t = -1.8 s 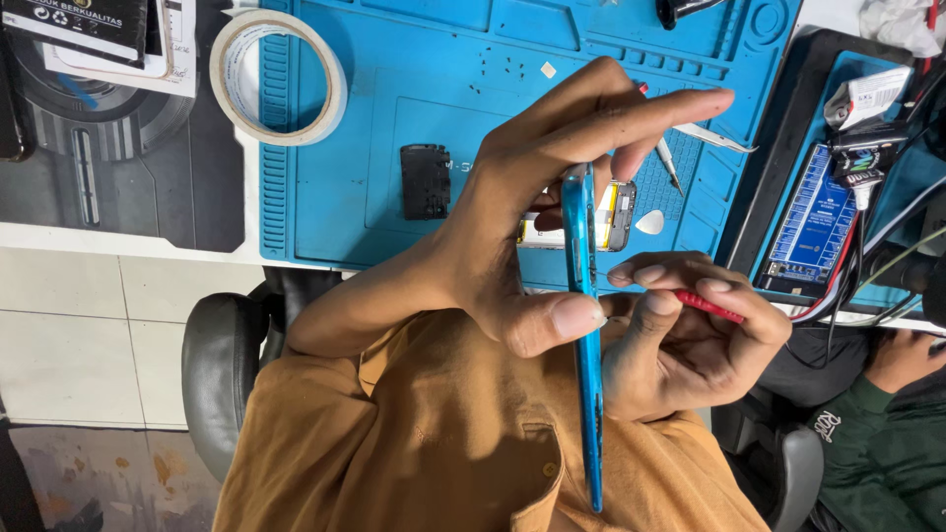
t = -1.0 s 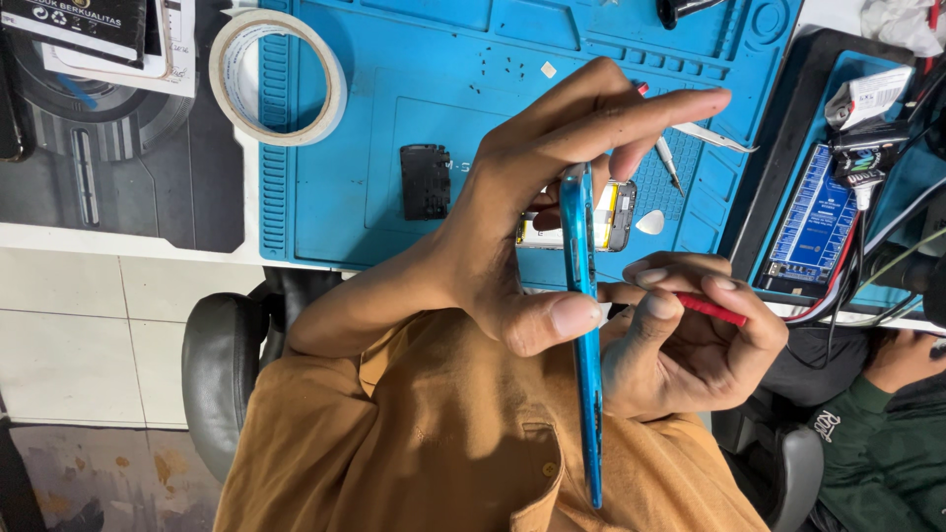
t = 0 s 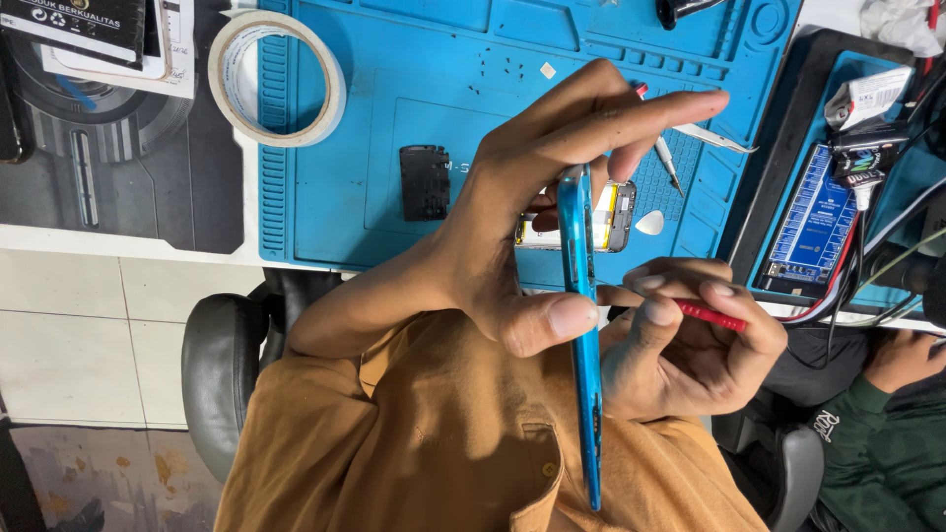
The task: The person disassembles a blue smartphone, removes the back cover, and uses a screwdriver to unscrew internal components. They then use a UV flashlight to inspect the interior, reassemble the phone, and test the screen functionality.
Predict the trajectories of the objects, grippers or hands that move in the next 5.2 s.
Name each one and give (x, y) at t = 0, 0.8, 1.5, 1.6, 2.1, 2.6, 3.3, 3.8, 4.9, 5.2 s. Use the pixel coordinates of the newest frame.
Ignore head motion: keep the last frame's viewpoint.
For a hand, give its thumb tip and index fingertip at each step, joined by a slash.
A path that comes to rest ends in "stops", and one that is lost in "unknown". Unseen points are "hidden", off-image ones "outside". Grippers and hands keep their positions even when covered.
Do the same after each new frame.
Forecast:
blue phone back cover: (585, 340) (556, 345) (581, 349) (580, 349) (581, 349) (580, 349) (550, 343) (540, 345) (530, 349) (477, 312)
thin red-handled precision tool: (684, 309) (696, 354) (678, 342) (677, 340) (671, 336) (680, 337) (711, 346) (717, 347) (722, 351) (749, 212)
left hand: (592, 305)/(678, 112) (524, 344)/(705, 148) (579, 363)/(707, 148) (580, 361)/(706, 151) (577, 355)/(700, 145) (571, 350)/(698, 141) (449, 320)/(717, 172) (469, 322)/(720, 189) (427, 328)/(687, 214) (368, 303)/(529, 96)
right hand: (670, 291)/(716, 290) (682, 340)/(733, 341) (653, 327)/(719, 334) (653, 324)/(718, 331) (649, 321)/(712, 329) (660, 322)/(721, 326) (697, 336)/(748, 340) (706, 338)/(750, 347) (718, 346)/(750, 347) (732, 189)/(748, 210)

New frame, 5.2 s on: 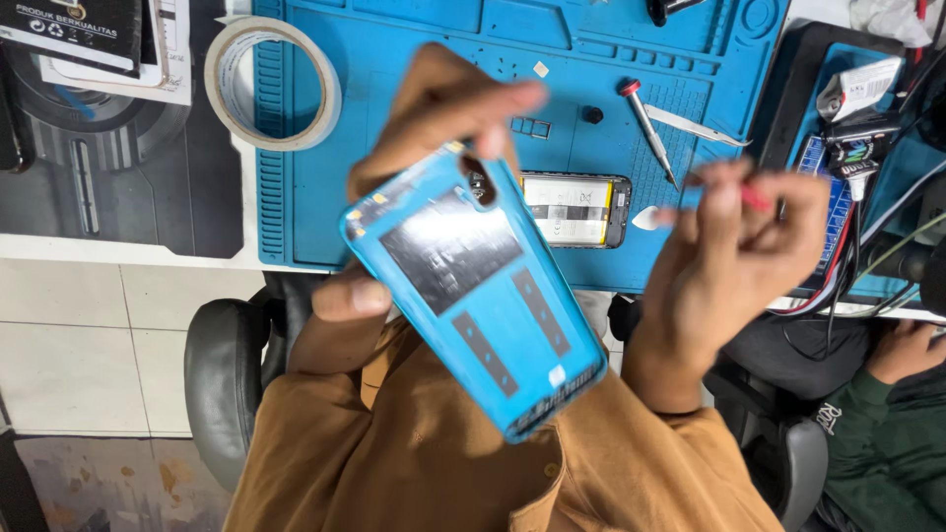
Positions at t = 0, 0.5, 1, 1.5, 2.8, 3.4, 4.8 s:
blue phone back cover: (476, 290) (482, 246) (513, 246) (570, 259) (621, 266) (758, 382) (777, 378)
thin red-handled precision tool: (739, 192) (653, 33) (621, 34) (659, 4) stops
left hand: (371, 276)/(520, 86) (421, 250)/(421, 79) (447, 265)/(430, 102) (514, 303)/(485, 100) (590, 266)/(579, 122) (751, 364)/(767, 247) (786, 388)/(809, 253)
right hand: (724, 174)/(741, 195) (651, 31)/(650, 30) (619, 34)/(620, 18) outside (792, 304)/(801, 297) outside (742, 479)/(775, 487)

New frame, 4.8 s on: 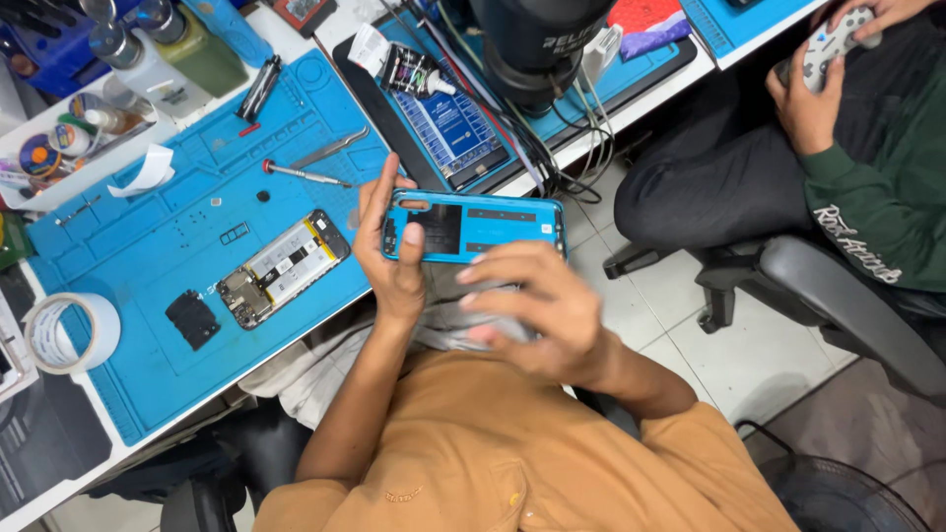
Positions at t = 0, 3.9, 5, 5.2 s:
blue phone back cover: (473, 228) (494, 245) (369, 244) (330, 227)
left hand: (416, 230)/(394, 157) (442, 263)/(415, 187) (337, 202)/(345, 150) (319, 187)/(312, 126)
right hand: (485, 309)/(491, 293) outside (430, 172)/(464, 115) (411, 173)/(465, 96)

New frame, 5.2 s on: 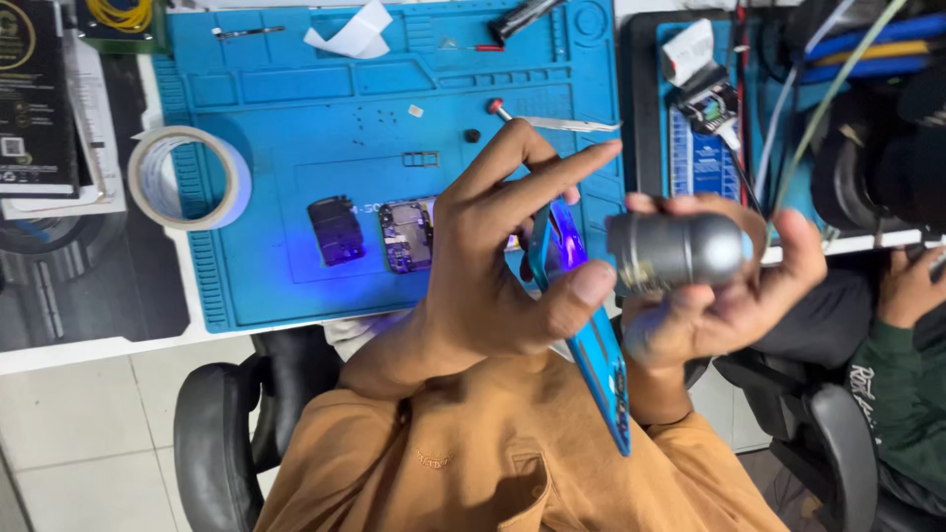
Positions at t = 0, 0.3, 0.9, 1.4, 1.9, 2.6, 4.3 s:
blue phone back cover: (582, 325) (549, 266) (522, 232) (514, 228) (511, 230) (510, 233) (503, 230)
grey UV flashlight: (678, 251) (660, 266) (620, 229) (601, 217) (589, 206) (581, 201) (592, 198)
left hand: (609, 278)/(599, 148) (581, 232)/(556, 87) (539, 194)/(514, 80) (519, 165)/(506, 77) (516, 168)/(502, 79) (514, 161)/(498, 84) (494, 162)/(483, 82)
right hand: (697, 290)/(798, 214) (658, 308)/(767, 252) (615, 272)/(719, 212) (601, 250)/(692, 208) (586, 237)/(667, 203) (579, 238)/(664, 196) (588, 239)/(670, 197)

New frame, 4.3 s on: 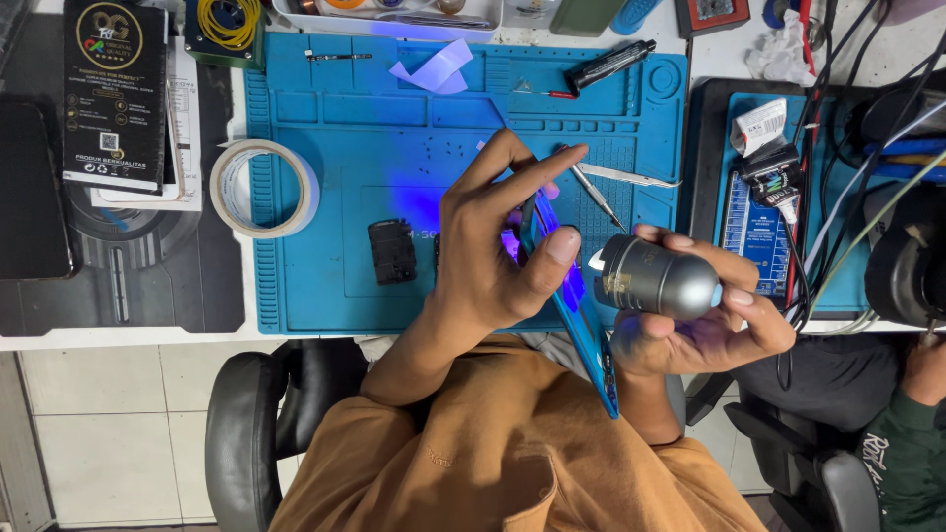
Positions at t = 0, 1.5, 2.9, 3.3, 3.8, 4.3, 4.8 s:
blue phone back cover: (572, 301) (574, 303) (577, 305) (578, 305) (578, 305) (576, 301) (534, 296)
grey UV flashlight: (659, 279) (659, 276) (660, 275) (660, 275) (659, 275) (645, 273) (678, 136)
left hand: (580, 241)/(573, 150) (583, 240)/(578, 153) (585, 245)/(579, 152) (587, 244)/(581, 152) (588, 244)/(583, 152) (582, 240)/(578, 150) (504, 312)/(480, 169)
right hand: (652, 322)/(736, 292) (654, 325)/(741, 291) (659, 323)/(736, 285) (661, 326)/(741, 286) (659, 325)/(734, 284) (658, 317)/(721, 278) (681, 139)/(698, 101)

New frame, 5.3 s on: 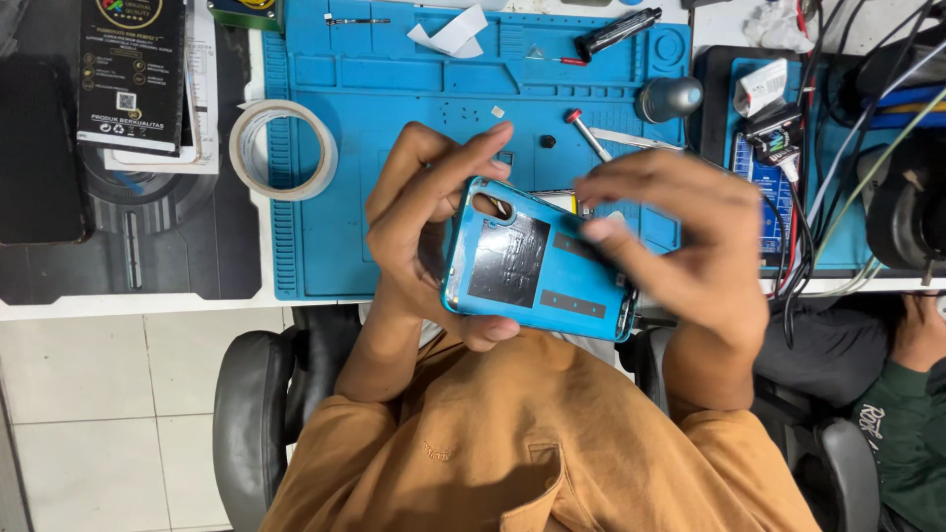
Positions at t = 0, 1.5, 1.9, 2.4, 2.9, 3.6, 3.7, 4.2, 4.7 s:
blue phone back cover: (538, 262) (660, 154) (653, 164) (641, 160) stops
black motherboard cover plate: hidden (417, 204) (435, 199) (477, 211) (490, 211) (487, 213) stops
left hand: (529, 326)/(491, 135) (435, 255)/(402, 136) (447, 241)/(423, 134) (489, 249)/(484, 171) (482, 253)/(475, 177) (474, 245)/(470, 190) (477, 245)/(469, 188) (477, 249)/(465, 186) (477, 254)/(469, 196)
right hand: (600, 209)/(602, 182) (673, 158)/(682, 118) (669, 167)/(677, 133) (646, 189)/(681, 136) (499, 249)/(491, 184) (501, 252)/(484, 197) (499, 253)/(483, 198) (496, 255)/(487, 187) (490, 262)/(493, 198)

